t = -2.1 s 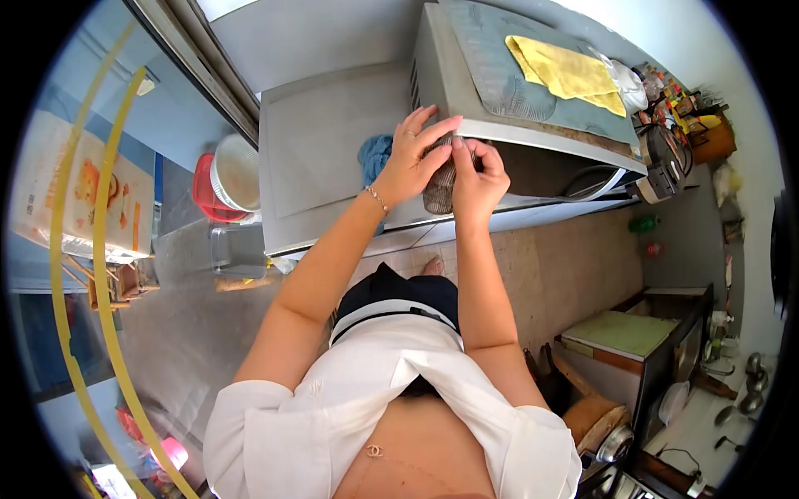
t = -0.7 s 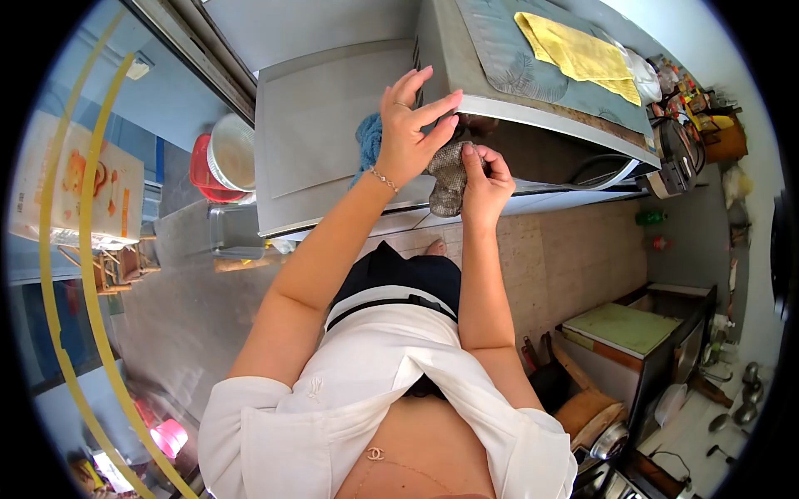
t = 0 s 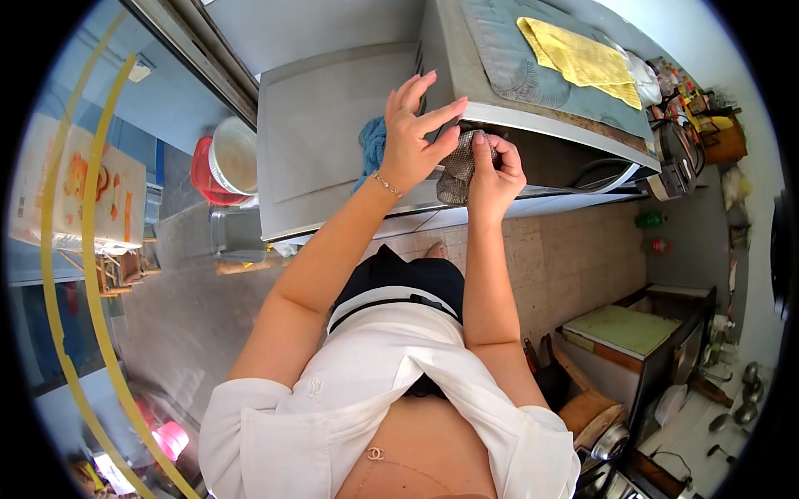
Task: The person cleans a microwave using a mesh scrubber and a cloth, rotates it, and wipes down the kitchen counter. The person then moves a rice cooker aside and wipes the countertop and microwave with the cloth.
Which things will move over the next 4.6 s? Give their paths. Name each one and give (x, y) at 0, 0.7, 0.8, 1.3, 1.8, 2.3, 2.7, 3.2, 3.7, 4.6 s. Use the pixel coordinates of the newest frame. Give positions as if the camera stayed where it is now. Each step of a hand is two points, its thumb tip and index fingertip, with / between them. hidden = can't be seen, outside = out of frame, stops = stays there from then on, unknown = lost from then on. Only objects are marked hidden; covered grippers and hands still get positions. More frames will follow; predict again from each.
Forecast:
left hand: (452, 130)/(464, 106) (456, 129)/(461, 102) (460, 129)/(462, 103) (473, 130)/(464, 109) (473, 130)/(467, 108) (473, 130)/(466, 107) (473, 130)/(466, 107) (452, 119)/(462, 102) stops
right hand: (478, 137)/(480, 140) (482, 132)/(483, 136) (483, 133)/(484, 138) (488, 139)/(491, 142) (488, 140)/(490, 143) (489, 140)/(489, 142) (490, 140)/(490, 142) (484, 132)/(486, 138) (480, 134)/(482, 140) (477, 163)/(482, 169)

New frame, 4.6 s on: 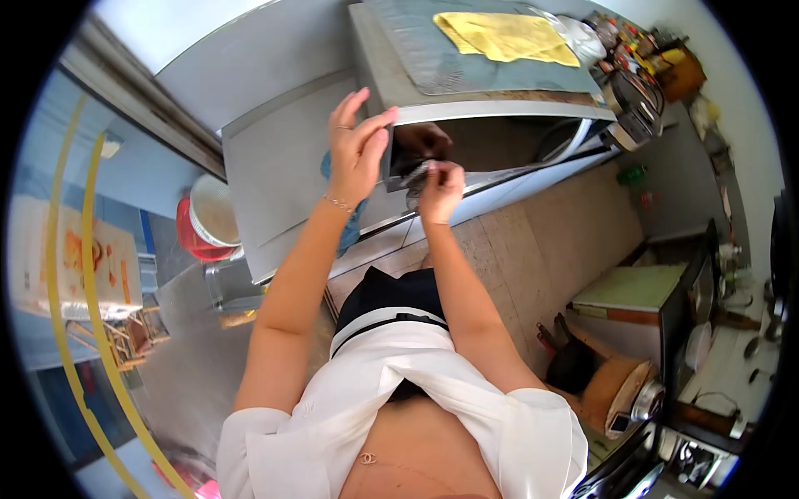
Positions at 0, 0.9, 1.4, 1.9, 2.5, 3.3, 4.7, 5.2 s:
gray mesh scrubber: (417, 182) (414, 190) (375, 210) (366, 224) (373, 214) stops
left hand: (380, 131)/(392, 115) (412, 129)/(413, 92) unknown
right hand: (430, 163)/(436, 168) (441, 179)/(443, 182) (410, 187)/(409, 189) (391, 201)/(391, 205) (399, 189)/(400, 192) stops

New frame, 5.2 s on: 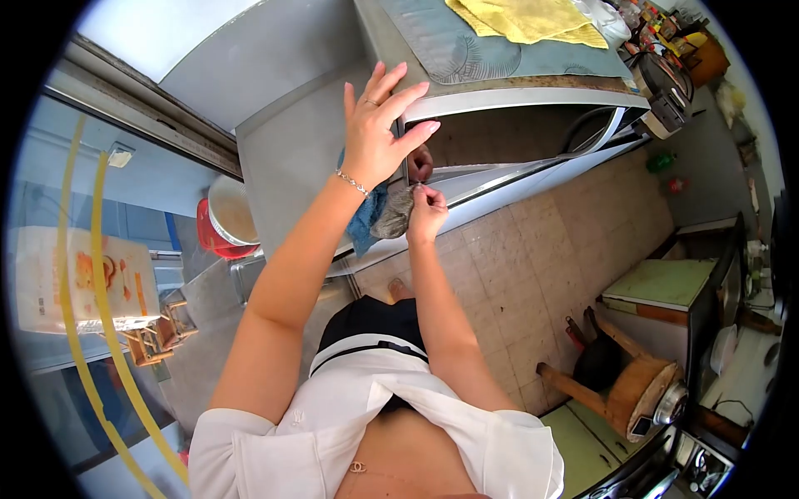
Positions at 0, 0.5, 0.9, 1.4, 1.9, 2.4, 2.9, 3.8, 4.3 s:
gray mesh scrubber: (395, 210) (396, 211) (391, 212) (400, 209) (398, 210) (490, 170) (544, 157) (599, 143) (564, 168)
left hand: (431, 127)/(425, 90) (431, 127)/(424, 90) (433, 126)/(426, 89) (426, 137)/(424, 92) (427, 138)/(424, 94) (430, 134)/(429, 90) (428, 132)/(431, 87) (574, 124)/(580, 87) (583, 108)/(581, 69)
right hand: (417, 187)/(418, 189) (422, 187)/(423, 189) (409, 191)/(412, 193) (425, 187)/(429, 186) (424, 187)/(425, 187) (509, 168)/(515, 161) (537, 154)/(554, 147) (593, 141)/(600, 140) (572, 156)/(575, 155)

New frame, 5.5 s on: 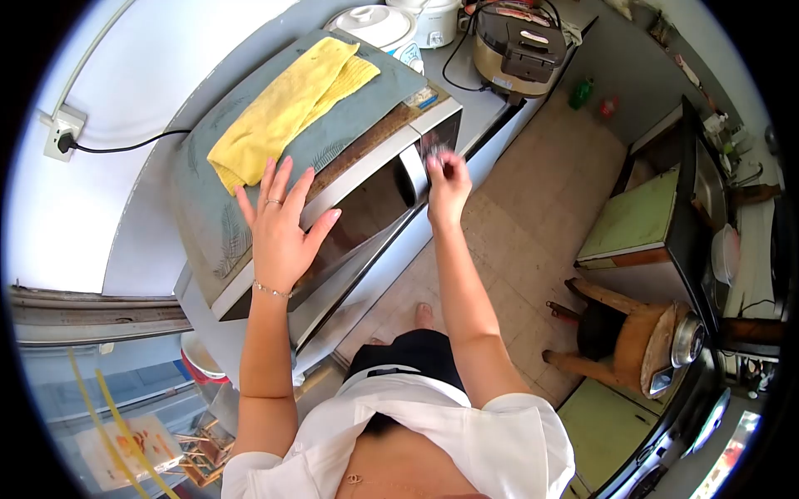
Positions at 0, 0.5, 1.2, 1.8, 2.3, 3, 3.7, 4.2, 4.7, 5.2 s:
gray mesh scrubber: (436, 155) (444, 121) (460, 127) (457, 149) (449, 180) (436, 143) (432, 149) (432, 141) (433, 195) (349, 309)
right hand: (429, 161)/(436, 159) (448, 114)/(454, 110) (460, 117)/(466, 114) (455, 137)/(460, 135) (449, 166)/(454, 166) (427, 155)/(435, 152) (424, 159)/(429, 156) (426, 153)/(428, 149) (424, 185)/(426, 183) (345, 318)/(341, 313)

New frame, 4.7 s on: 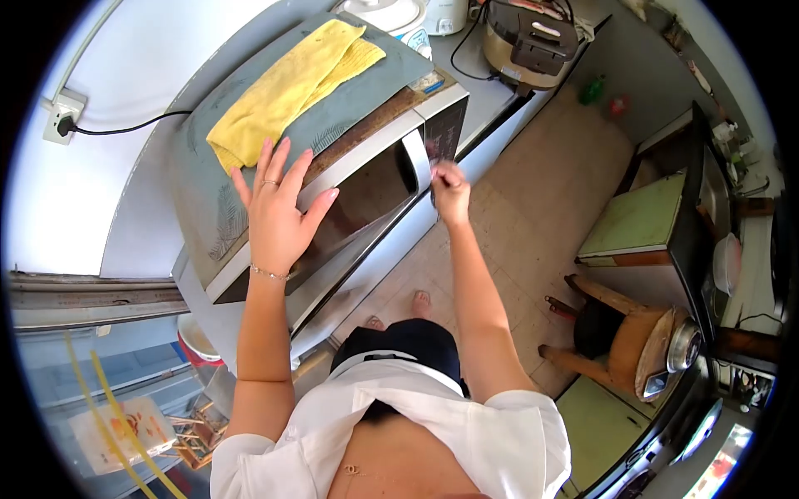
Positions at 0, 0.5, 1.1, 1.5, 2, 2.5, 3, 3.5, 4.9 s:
gray mesh scrubber: (436, 182) (346, 295) (202, 292) (206, 295) (206, 295) (206, 295) (206, 295) (206, 295) hidden
blue cloth: hidden (254, 326) (228, 343) (288, 357) (307, 272) (367, 212) (303, 276) (395, 194) (474, 111)
left hand: (330, 189)/(310, 153) (231, 316)/(216, 307) (200, 344)/(197, 339) (266, 365)/(264, 355) (215, 284)/(208, 257) (213, 286)/(212, 259) (213, 285)/(212, 258) (211, 279)/(211, 251) (351, 148)/(333, 115)
right hand: (427, 172)/(429, 169) (341, 303)/(338, 298) (202, 319)/(193, 308) (292, 344)/(271, 344) (279, 297)/(305, 275) (360, 210)/(392, 187) (285, 285)/(316, 268) (378, 199)/(403, 178) (442, 134)/(471, 114)

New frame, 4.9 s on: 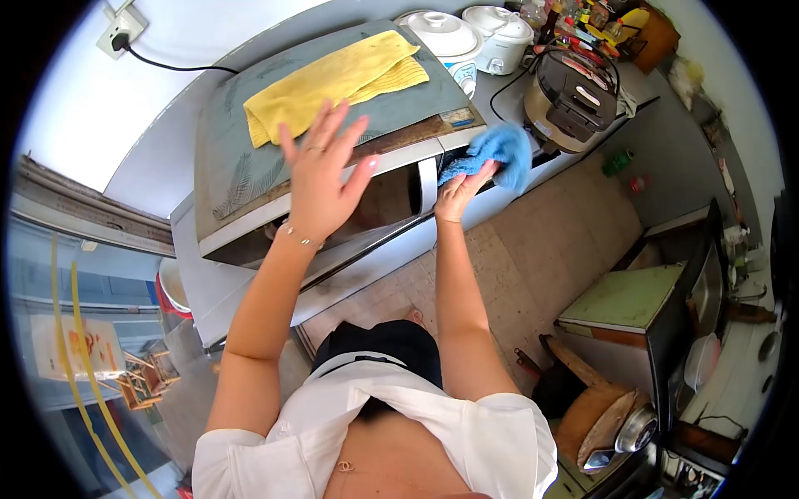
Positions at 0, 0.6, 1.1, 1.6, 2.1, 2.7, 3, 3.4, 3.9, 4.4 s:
gray mesh scrubber: hidden hidden (224, 244) (230, 289) (292, 309) (305, 312) (300, 319) (262, 330) (238, 343) (257, 319)
blue cloth: (494, 156) (437, 223) (438, 203) (428, 192) (437, 196) (394, 233) (407, 237) (332, 257) (264, 292) (200, 276)
left hand: (371, 158)/(364, 123) (229, 275)/(210, 265) (227, 267)/(226, 263) (214, 302)/(213, 295) (267, 314)/(271, 308) (286, 315)/(289, 315) (278, 325)/(283, 315) (238, 335)/(241, 326) (217, 353)/(220, 345) (232, 328)/(236, 320)
right hand: (458, 169)/(491, 157) (420, 218)/(427, 219) (417, 203)/(430, 197) (410, 202)/(421, 203) (414, 201)/(427, 197) (380, 232)/(391, 231) (389, 228)/(405, 224) (304, 265)/(316, 256) (260, 272)/(261, 267) (226, 278)/(202, 249)

